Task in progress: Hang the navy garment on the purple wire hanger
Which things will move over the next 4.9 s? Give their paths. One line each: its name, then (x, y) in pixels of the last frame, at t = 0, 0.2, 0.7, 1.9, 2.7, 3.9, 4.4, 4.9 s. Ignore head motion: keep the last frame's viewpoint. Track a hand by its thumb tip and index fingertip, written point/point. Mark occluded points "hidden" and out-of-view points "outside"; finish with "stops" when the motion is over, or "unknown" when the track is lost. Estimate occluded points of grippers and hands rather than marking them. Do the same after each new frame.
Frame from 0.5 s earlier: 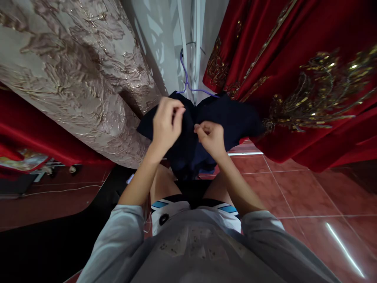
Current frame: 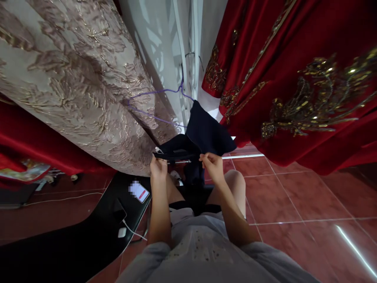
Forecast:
navy garment: (200, 140) (192, 158) (191, 160) (211, 144) (195, 139) (195, 144) (196, 138) (197, 139)
purple wire hanger: (180, 91) (180, 91) (180, 91) (188, 95) (158, 101) (196, 93) (199, 94) (199, 94)
right hand: (198, 153)/(199, 161) (188, 164)/(190, 155) (192, 134)/(186, 130) unknown

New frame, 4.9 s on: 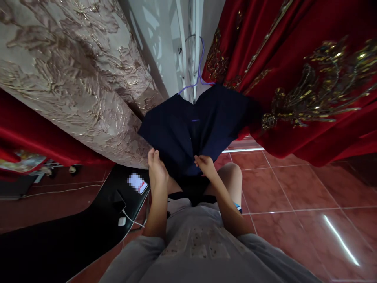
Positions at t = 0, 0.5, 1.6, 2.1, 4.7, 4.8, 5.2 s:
navy garment: (196, 132) (196, 129) (200, 126) (191, 159) (202, 133) (202, 133) (210, 129)
left hand: (159, 151)/(155, 148) (193, 159)/(192, 161) (157, 127)/(158, 126) (189, 140)/(194, 139) (158, 112)/(157, 112) (156, 113)/(156, 115) (157, 111)/(160, 108)
right hand: (194, 156)/(197, 164) (192, 139)/(192, 148) (187, 143)/(189, 152) (188, 152)/(190, 154) unknown

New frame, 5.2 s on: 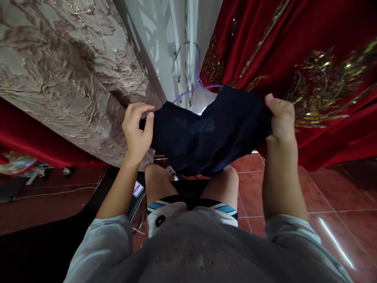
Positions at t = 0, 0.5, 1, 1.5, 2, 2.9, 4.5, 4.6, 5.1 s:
navy garment: (205, 134) (211, 121) (185, 168) (179, 149) (188, 141) (194, 134) (202, 132) (201, 133) (185, 170)
purple wire hanger: (200, 87) (220, 47) (176, 177) (157, 105) (185, 85) (183, 88) stops
left hand: (151, 115)/(155, 111) (149, 126)/(152, 124) (166, 195)/(170, 200) (144, 125)/(147, 119) (179, 151)/(179, 137) (188, 163)/(182, 158) (156, 144)/(155, 142) (159, 147)/(159, 147) (183, 150)/(185, 147)
right hand: (265, 97)/(268, 114) (298, 111)/(276, 119) (202, 159)/(204, 136) (218, 107)/(218, 115) (255, 109)/(250, 120) (189, 157)/(191, 167) (191, 150)/(191, 158) (196, 150)/(196, 158) (182, 158)/(182, 160)

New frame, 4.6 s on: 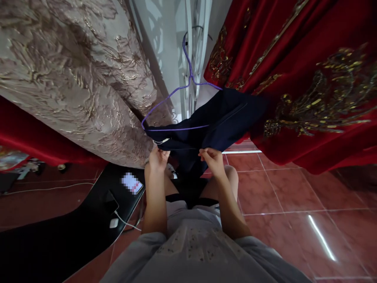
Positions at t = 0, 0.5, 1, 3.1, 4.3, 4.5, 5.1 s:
navy garment: (206, 132) (190, 170) (189, 159) (205, 132) (195, 115) (191, 123) (191, 136)
purple wire hanger: (191, 83) (191, 83) (191, 83) (185, 76) (218, 49) (205, 58) (203, 84)
left hand: (161, 145)/(162, 145) (189, 150)/(191, 147) (174, 166)/(170, 167) (158, 108)/(155, 104) (149, 120)/(155, 114) (154, 124)/(147, 115) unknown
right hand: (200, 150)/(200, 158) (186, 158)/(186, 160) (203, 128)/(198, 126) (296, 90)/(242, 93) (230, 106)/(257, 69) (229, 115)/(245, 75) (206, 139)/(213, 134)

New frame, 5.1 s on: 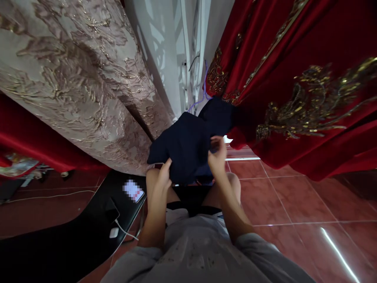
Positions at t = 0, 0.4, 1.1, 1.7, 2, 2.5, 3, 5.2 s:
navy garment: (191, 143) (187, 140) (190, 134) (189, 135) (190, 133) (189, 139) (190, 136) (183, 161)
right hand: (206, 146)/(212, 141) (201, 162)/(207, 170) (191, 139)/(196, 149) (191, 140)/(194, 146) (193, 132)/(195, 134) (198, 161)/(201, 168) (194, 148)/(193, 154) (198, 137)/(201, 137)

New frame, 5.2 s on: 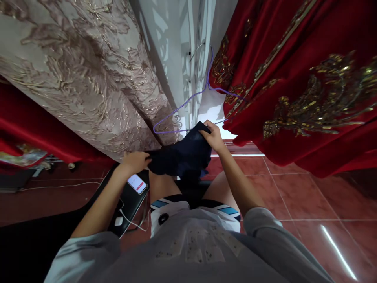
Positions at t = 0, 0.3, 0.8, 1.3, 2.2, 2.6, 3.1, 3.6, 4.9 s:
navy garment: (186, 155) (179, 151) (199, 140) (204, 139) (201, 136) (217, 133) (185, 171) hidden (200, 133)
purple wire hanger: (207, 89) (207, 89) (200, 92) (205, 91) (202, 90) (224, 66) (171, 161) hidden (195, 89)
left hand: (156, 159)/(147, 158) (151, 127)/(156, 126) (154, 110)/(160, 107) (163, 115)/(163, 106) (141, 101)/(143, 99) (176, 124)/(178, 115) (161, 173)/(166, 176) (164, 127)/(168, 116) (191, 153)/(184, 150)
right hand: (200, 131)/(204, 131) (191, 133)/(198, 135) (244, 122)/(247, 122) unknown

